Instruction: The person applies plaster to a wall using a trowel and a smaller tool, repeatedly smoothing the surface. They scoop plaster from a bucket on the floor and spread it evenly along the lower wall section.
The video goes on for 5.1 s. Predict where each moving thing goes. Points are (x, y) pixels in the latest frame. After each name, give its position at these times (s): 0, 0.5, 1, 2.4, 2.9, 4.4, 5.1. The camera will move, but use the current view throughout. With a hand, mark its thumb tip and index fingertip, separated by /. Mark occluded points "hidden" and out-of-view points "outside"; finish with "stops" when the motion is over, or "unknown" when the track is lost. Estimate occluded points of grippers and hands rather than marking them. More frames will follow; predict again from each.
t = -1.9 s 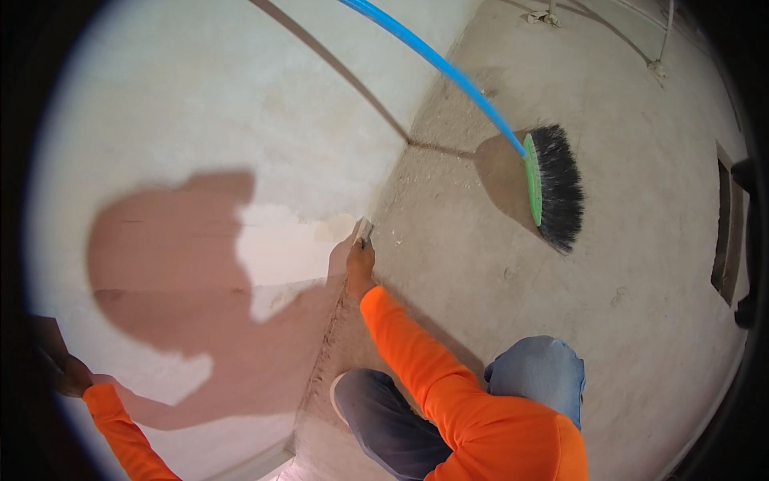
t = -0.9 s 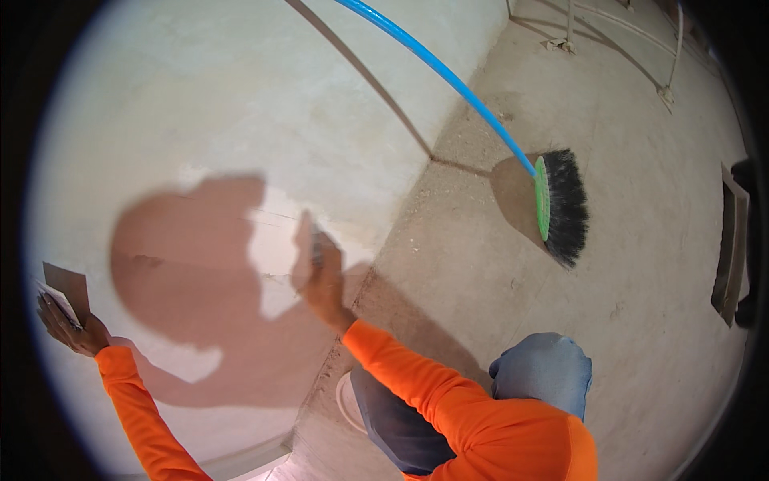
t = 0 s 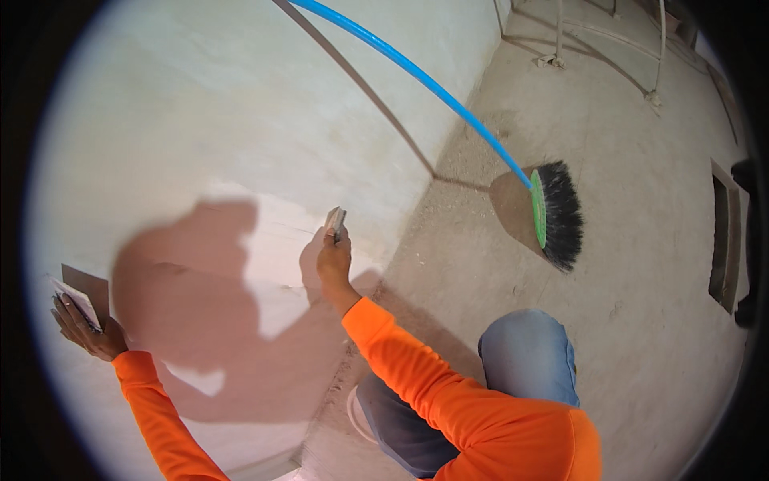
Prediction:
metal plastering scraper blade: (338, 222) (230, 192) (257, 226) (302, 196) (228, 254) (260, 266) (267, 246)
metal plastering scraper blade: (77, 303) (79, 295) (82, 293) (85, 290) (86, 288) (79, 295) (78, 294)
right hand: (330, 231)/(336, 224) (217, 215)/(241, 191) (255, 254)/(264, 213) (288, 205)/(303, 191) (237, 283)/(231, 243) (264, 285)/(270, 254) (254, 258)/(262, 236)

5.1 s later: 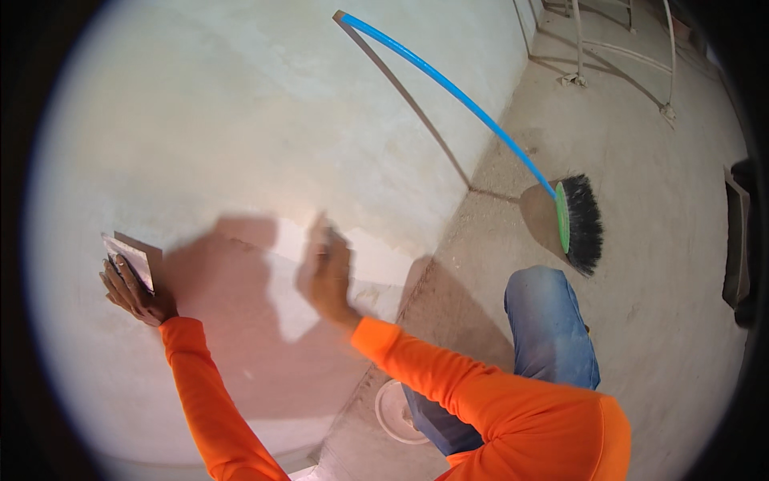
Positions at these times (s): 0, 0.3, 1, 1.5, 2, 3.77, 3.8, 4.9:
metal plastering scraper blade: (327, 236) (327, 230) (285, 166) (313, 215) (359, 222) (336, 153) (326, 149) (376, 217)
left hand: (145, 261)/(118, 254) (144, 262)/(118, 254) (143, 263)/(118, 254) (135, 272)/(116, 257) stops
right hand: (315, 245)/(323, 227) (321, 256)/(331, 222) (265, 180)/(296, 164) (314, 241)/(317, 210) (347, 234)/(363, 216) (324, 166)/(342, 159) (313, 160)/(332, 152) (363, 222)/(378, 216)

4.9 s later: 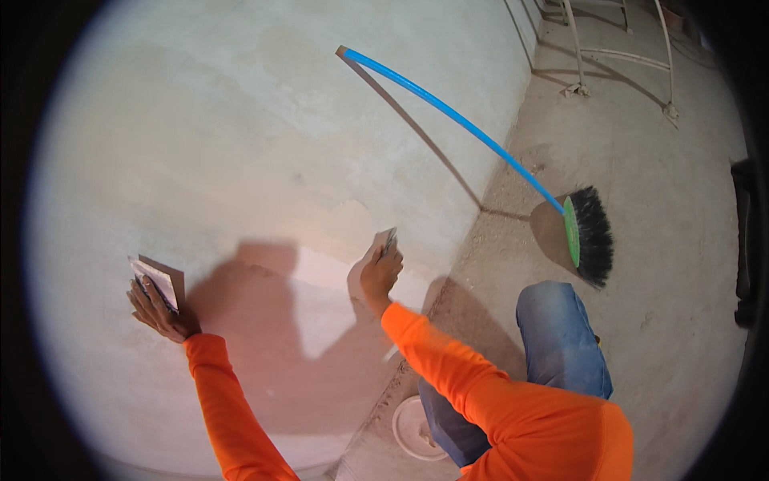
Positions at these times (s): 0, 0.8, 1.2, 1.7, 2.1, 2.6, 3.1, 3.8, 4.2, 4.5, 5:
metal plastering scraper blade: (389, 242) (361, 238) (332, 250) (307, 180) (344, 246) (290, 203) (417, 231) (371, 232) (405, 245) (428, 259) (385, 250)
left hand: (163, 287)/(144, 274) (162, 288)/(143, 274) (163, 286)/(143, 274) (160, 288)/(143, 273) (161, 289)/(143, 274) (160, 289)/(143, 274) (158, 293)/(139, 276) (160, 301)/(140, 277) (161, 299)/(139, 276) (161, 302)/(139, 276) (164, 306)/(139, 275)
right hand: (377, 247)/(391, 241) (351, 248)/(364, 232) (329, 267)/(339, 241) (293, 197)/(317, 180) (341, 255)/(341, 235) (292, 229)/(300, 203) (409, 247)/(421, 226) (373, 241)/(379, 228) (403, 259)/(416, 244) (421, 261)/(430, 256) (382, 250)/(383, 237)

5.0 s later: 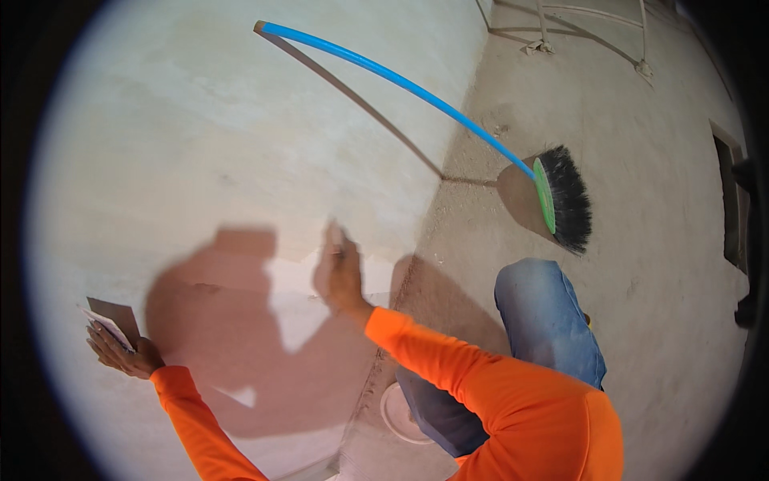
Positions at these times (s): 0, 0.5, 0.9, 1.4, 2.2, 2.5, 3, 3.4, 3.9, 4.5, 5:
metal plastering scraper blade: (338, 240) (382, 252) (367, 239) (395, 259) (395, 235) (367, 262) (353, 232) (384, 239) (404, 261) (413, 249) (417, 259)
metal plastering scraper blade: (109, 329) (109, 330) (110, 334) (110, 336) (110, 338) (110, 338) (109, 335) (109, 337) (107, 339) (93, 350) (94, 351)
right hand: (333, 242)/(335, 226) (376, 257)/(383, 248) (368, 252)/(373, 233) (387, 266)/(393, 252) (392, 250)/(396, 227) (373, 271)/(376, 248) (360, 242)/(361, 228) (379, 244)/(388, 236) (399, 264)/(406, 253) (403, 253)/(404, 249) (411, 261)/(417, 250)

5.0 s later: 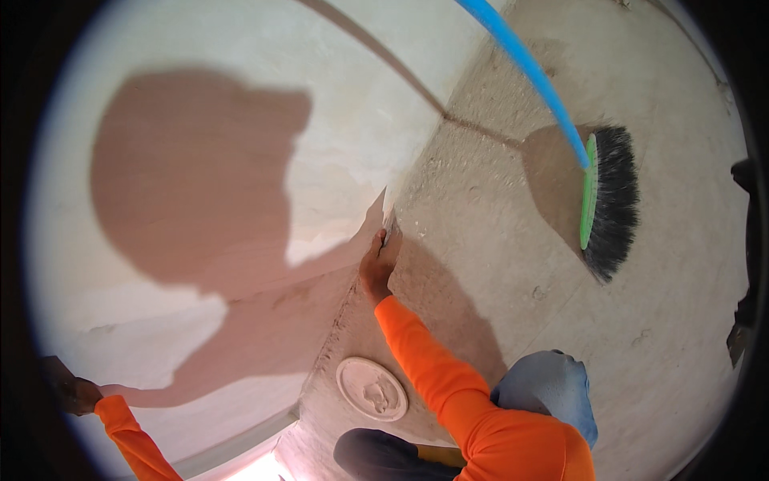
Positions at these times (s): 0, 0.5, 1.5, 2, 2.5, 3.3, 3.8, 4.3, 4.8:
metal plastering scraper blade: (389, 230) (362, 246) (259, 260) (360, 355) (344, 380) (367, 378) (330, 385) (292, 439) (295, 406)
metal plastering scraper blade: (55, 379) hidden hidden (256, 433) (372, 419) (388, 408) (353, 411) (312, 441) (306, 443)
right hand: (381, 233)/(391, 216) (351, 253)/(363, 230) (270, 278)/(266, 250) (356, 356)/(352, 353) (347, 376)/(344, 376) (363, 375)/(370, 376) (329, 387)/(330, 383) (299, 437)/(287, 443) (301, 410)/(292, 404)

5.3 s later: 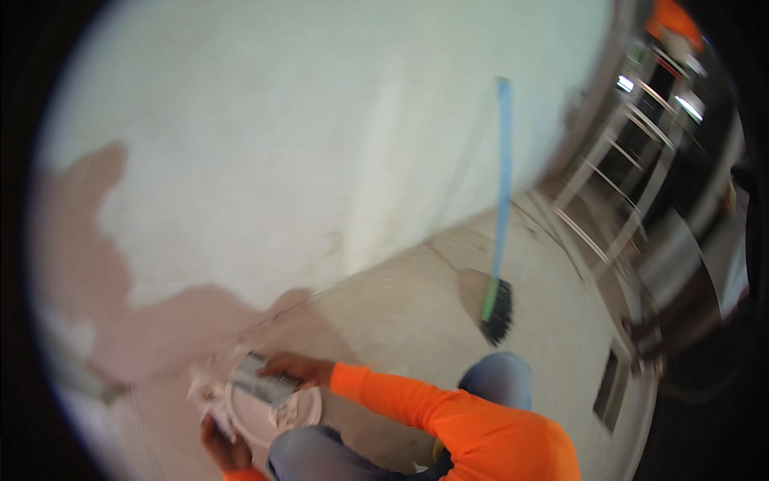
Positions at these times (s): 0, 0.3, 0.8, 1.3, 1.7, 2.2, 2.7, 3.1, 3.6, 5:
metal plastering scraper blade: (264, 380) (274, 325) (248, 317) (335, 286) (327, 266) (339, 271) (335, 266) (348, 275) (350, 276) (347, 253)
metal plastering scraper blade: (214, 403) (213, 342) (207, 321) (200, 290) (252, 275) (238, 277) (242, 274) (230, 276) (235, 277) (219, 280)
left hand: (207, 414)/(209, 394) (223, 372)/(217, 363) (217, 348)/(210, 328) (195, 327)/(205, 296) (247, 294)/(252, 280) (235, 296)/(238, 279) (240, 296)/(246, 281) (228, 297)/(230, 281) (231, 298)/(236, 279) (216, 303)/(222, 286)
right hand: (260, 373)/(256, 376) (279, 320)/(273, 321) (260, 308)/(251, 303) (337, 287)/(333, 286) (326, 267)/(324, 265) (339, 271)/(332, 272) (342, 266)/(337, 267) (347, 269)/(345, 271) (350, 273)/(345, 274) (341, 262)/(354, 259)

